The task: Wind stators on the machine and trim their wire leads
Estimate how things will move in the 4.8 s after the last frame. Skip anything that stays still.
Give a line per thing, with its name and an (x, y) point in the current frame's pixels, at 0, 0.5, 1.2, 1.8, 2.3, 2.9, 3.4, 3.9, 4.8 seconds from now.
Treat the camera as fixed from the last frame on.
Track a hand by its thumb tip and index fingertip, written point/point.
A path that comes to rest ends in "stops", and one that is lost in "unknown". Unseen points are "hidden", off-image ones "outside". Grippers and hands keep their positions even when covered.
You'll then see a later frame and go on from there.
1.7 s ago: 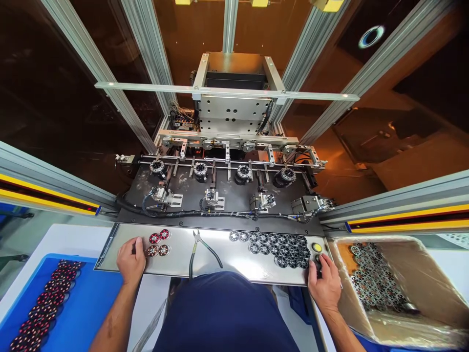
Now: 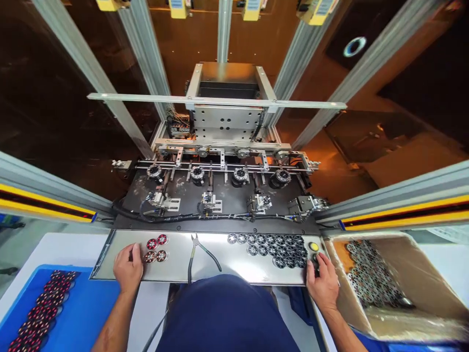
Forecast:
left hand: (140, 245)/(136, 242) (139, 244)/(136, 244) (140, 244)/(136, 243) (141, 245)/(136, 241) (142, 245)/(136, 241) (142, 245)/(137, 242) (142, 245)/(137, 242) (129, 248)/(129, 248) (124, 211)/(125, 204)
right hand: (309, 263)/(315, 254) (309, 262)/(315, 254) (309, 263)/(315, 254) (312, 267)/(317, 258) (318, 269)/(322, 259) (318, 268)/(321, 259) (318, 270)/(320, 260) (297, 244)/(293, 235) (159, 173)/(163, 172)

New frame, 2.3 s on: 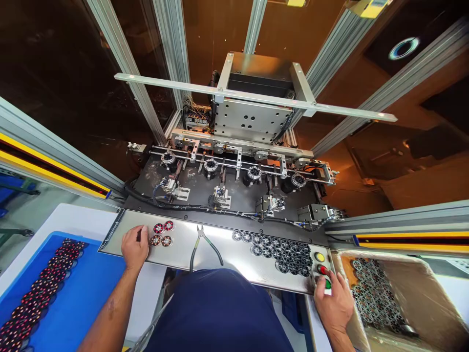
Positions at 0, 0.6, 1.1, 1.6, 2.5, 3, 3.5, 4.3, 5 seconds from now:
left hand: (148, 228)/(143, 224) (148, 228)/(144, 224) (148, 228)/(144, 224) (137, 229)/(136, 228) (137, 192)/(138, 186) (170, 171)/(171, 160) (169, 173)/(171, 160) (174, 170)/(172, 151) (212, 181)/(213, 167)
right hand: (321, 278)/(326, 270) (321, 278)/(325, 269) (321, 279)/(324, 270) (305, 251)/(302, 242) (172, 160)/(176, 160) (172, 151)/(176, 152) (164, 155)/(170, 156) (215, 171)/(215, 173) (214, 166)/(218, 166)

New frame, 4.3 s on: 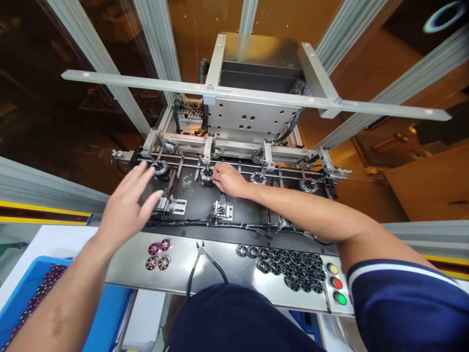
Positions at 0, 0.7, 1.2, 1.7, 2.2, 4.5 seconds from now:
left hand: (162, 192)/(158, 168) (210, 194)/(211, 176) (209, 192)/(210, 176) (206, 195)/(211, 175) (222, 188)/(216, 175) (266, 197)/(267, 182)
right hand: (213, 180)/(213, 183) (211, 174)/(215, 173) (209, 165)/(213, 168) unknown

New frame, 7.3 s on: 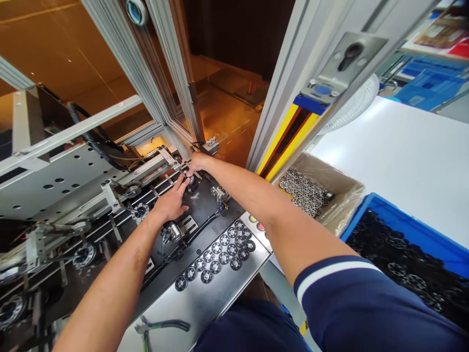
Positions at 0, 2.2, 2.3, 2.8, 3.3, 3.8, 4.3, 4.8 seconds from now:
copper-wound stator: (112, 349) outside outside outside outside outside outside outside
left hand: (186, 207)/(190, 180) outside outside outside outside outside outside outside
right hand: (184, 165)/(190, 163) (267, 255)/(269, 244) (267, 254)/(270, 243) (270, 255)/(274, 246) (268, 254)/(266, 242) outside unknown

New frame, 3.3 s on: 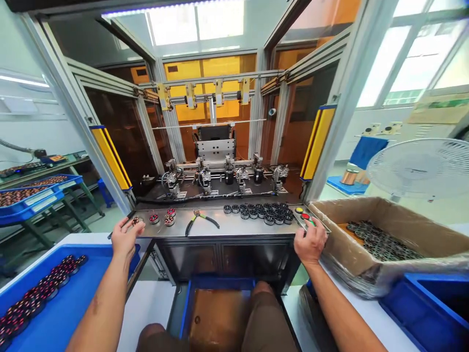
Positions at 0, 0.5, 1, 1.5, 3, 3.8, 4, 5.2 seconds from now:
copper-wound stator: (136, 222) (161, 237) (181, 260) (189, 270) (209, 281) (208, 283) (210, 285) (209, 295)
left hand: (142, 216)/(139, 212) (168, 244)/(148, 227) (187, 272)/(168, 247) (192, 282)/(174, 253) (208, 294)/(200, 256) (209, 297)/(196, 259) (210, 299)/(198, 259) (213, 303)/(207, 275)
right hand: (301, 229)/(303, 220) (246, 236)/(245, 229) unknown

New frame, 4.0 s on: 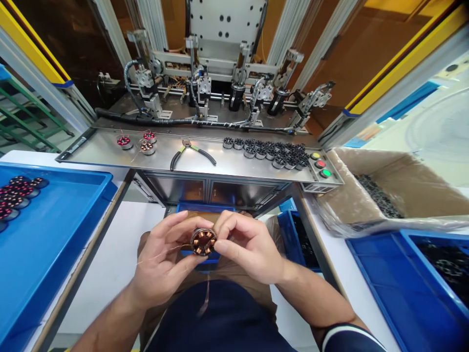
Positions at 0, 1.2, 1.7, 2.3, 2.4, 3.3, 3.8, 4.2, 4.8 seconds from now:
copper-wound stator: (203, 242) (200, 245) (202, 247) (199, 243) (195, 240) (195, 245) (194, 254) (195, 250) (200, 257)
left hand: (202, 254)/(186, 214) (205, 253)/(199, 230) (207, 253)/(206, 233) (208, 256)/(202, 229) (206, 252)/(199, 227) (202, 254)/(198, 228) (203, 270)/(208, 240) (204, 261)/(200, 234) (213, 274)/(215, 241)
right hand: (213, 248)/(223, 249) (221, 230)/(223, 243) (214, 240)/(212, 243) (216, 230)/(218, 238) (223, 237)/(222, 225) (216, 240)/(222, 252) (216, 260)/(204, 257) (220, 262)/(214, 264) (216, 287)/(205, 261)

